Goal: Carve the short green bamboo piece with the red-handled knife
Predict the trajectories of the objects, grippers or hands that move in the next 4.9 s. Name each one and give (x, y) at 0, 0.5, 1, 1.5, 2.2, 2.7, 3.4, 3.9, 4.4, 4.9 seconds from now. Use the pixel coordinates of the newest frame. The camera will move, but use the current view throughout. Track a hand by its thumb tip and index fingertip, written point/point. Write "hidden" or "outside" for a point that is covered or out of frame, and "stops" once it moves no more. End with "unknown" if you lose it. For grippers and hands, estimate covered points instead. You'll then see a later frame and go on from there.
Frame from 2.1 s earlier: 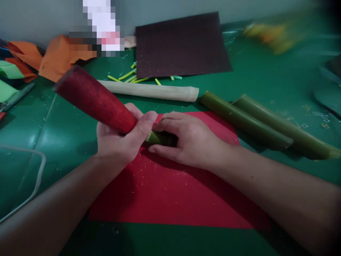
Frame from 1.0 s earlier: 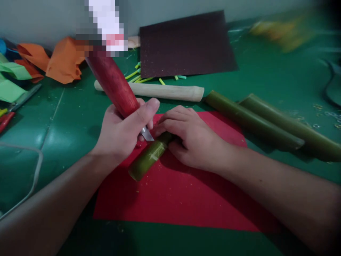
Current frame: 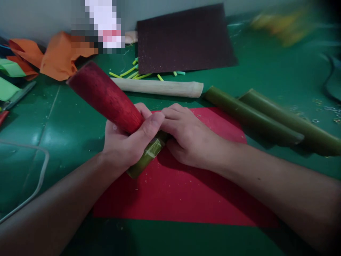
red-handled carving knife: (112, 104) (109, 106) (108, 108) (123, 106) (109, 107) (107, 111) (108, 105) (121, 103) (109, 104) (121, 101)
left hand: (178, 107)/(155, 132) (167, 111)/(156, 132) (167, 117)/(155, 135) (165, 126)/(148, 145) (168, 114)/(155, 132) (165, 116)/(156, 134) (167, 117)/(148, 139) (171, 125)/(145, 145) (169, 113)/(153, 133) (170, 120)/(146, 143)

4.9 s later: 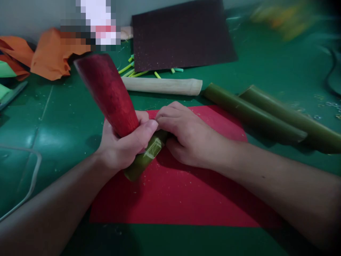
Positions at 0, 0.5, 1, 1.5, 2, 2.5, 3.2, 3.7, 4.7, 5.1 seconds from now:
red-handled carving knife: (114, 101) (99, 105) (104, 99) (102, 98) (115, 93) (85, 73) (101, 98) (98, 104) (92, 114) (91, 105)
short green bamboo piece: (151, 151) (151, 150) (152, 149) (154, 146) (154, 144) (151, 138) (152, 147) stops
left hand: (167, 120)/(143, 145) (166, 113)/(153, 134) (166, 114)/(148, 138) (171, 118)/(149, 136) (174, 117)/(156, 130) (160, 89)/(146, 121) (173, 110)/(155, 128) (170, 114)/(153, 131) (159, 118)/(153, 137) (163, 116)/(148, 137)
right hand: (168, 135)/(153, 138) (167, 135)/(151, 136) (168, 135)/(153, 137) (168, 133)/(155, 134) (168, 131)/(164, 133) (165, 137)/(159, 132) (165, 136)/(157, 134) stops

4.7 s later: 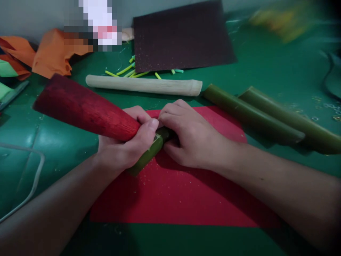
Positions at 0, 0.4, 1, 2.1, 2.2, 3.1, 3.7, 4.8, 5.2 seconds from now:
red-handled carving knife: (95, 113) (93, 105) (99, 118) (96, 104) (98, 114) (97, 108) (105, 101) (97, 104) (114, 99)
left hand: (161, 118)/(154, 136) (164, 116)/(149, 137) (169, 115)/(155, 133) (175, 112)/(154, 131) (174, 114)/(155, 130) (162, 116)/(152, 136) (158, 122)/(142, 146) (159, 115)/(150, 137) (168, 117)/(140, 148)

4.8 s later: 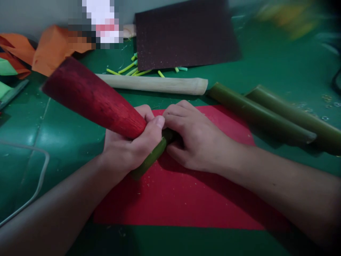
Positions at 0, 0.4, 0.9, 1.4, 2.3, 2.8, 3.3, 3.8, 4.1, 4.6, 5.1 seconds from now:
red-handled carving knife: (101, 103) (118, 99) (93, 103) (95, 103) (109, 95) (92, 95) (103, 97) (103, 98) (119, 92) (101, 98) (111, 92)
left hand: (164, 115)/(155, 138) (175, 117)/(145, 149) (173, 110)/(158, 140) (177, 111)/(159, 140) (172, 112)/(154, 143) (168, 113)/(153, 145) (191, 113)/(160, 138) (180, 110)/(160, 140) (169, 118)/(146, 150) (179, 109)/(159, 141) (174, 112)/(149, 146)

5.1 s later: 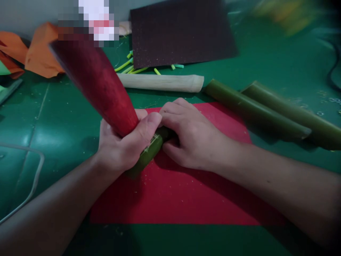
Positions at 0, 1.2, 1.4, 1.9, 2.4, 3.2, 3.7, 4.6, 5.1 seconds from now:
red-handled carving knife: (102, 90) (91, 95) (106, 87) (78, 93) (65, 99) (94, 99) (128, 99) (249, 73) (244, 82)
short green bamboo piece: (152, 148) (151, 146) (152, 146) (152, 144) (152, 145) (147, 152) (153, 162) (153, 162) (158, 160)
left hand: (167, 110)/(144, 145) (166, 103)/(155, 134) (163, 108)/(145, 145) (161, 102)/(150, 139) (135, 90)/(144, 124) (151, 96)/(146, 113) (177, 111)/(168, 97) (169, 99)/(161, 118) (141, 170)/(141, 154)
right hand: (165, 137)/(159, 137) (165, 137)/(159, 136) (165, 137)/(160, 137) (166, 136)/(158, 134) (166, 137)/(156, 131) (149, 151)/(155, 127) (162, 136)/(156, 117) (180, 105)/(183, 104) (178, 95)/(183, 102)

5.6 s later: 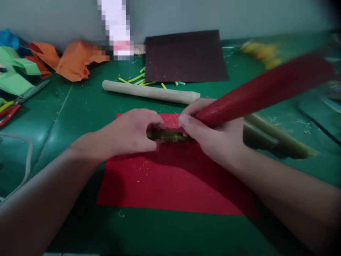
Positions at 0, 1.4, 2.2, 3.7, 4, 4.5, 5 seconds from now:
red-handled carving knife: (250, 96) (208, 95) (199, 94) (207, 94) (212, 89) (207, 94) (209, 93)
left hand: (156, 139)/(159, 137) (161, 138)/(166, 130) (166, 141)/(171, 134) (165, 141)/(163, 138) (165, 142)/(169, 136) stops
right hand: (174, 120)/(184, 128) (170, 118)/(183, 127) (164, 121)/(175, 128) (170, 123)/(187, 129) (173, 119)/(189, 127) (164, 118)/(179, 127) (175, 122)/(191, 126)

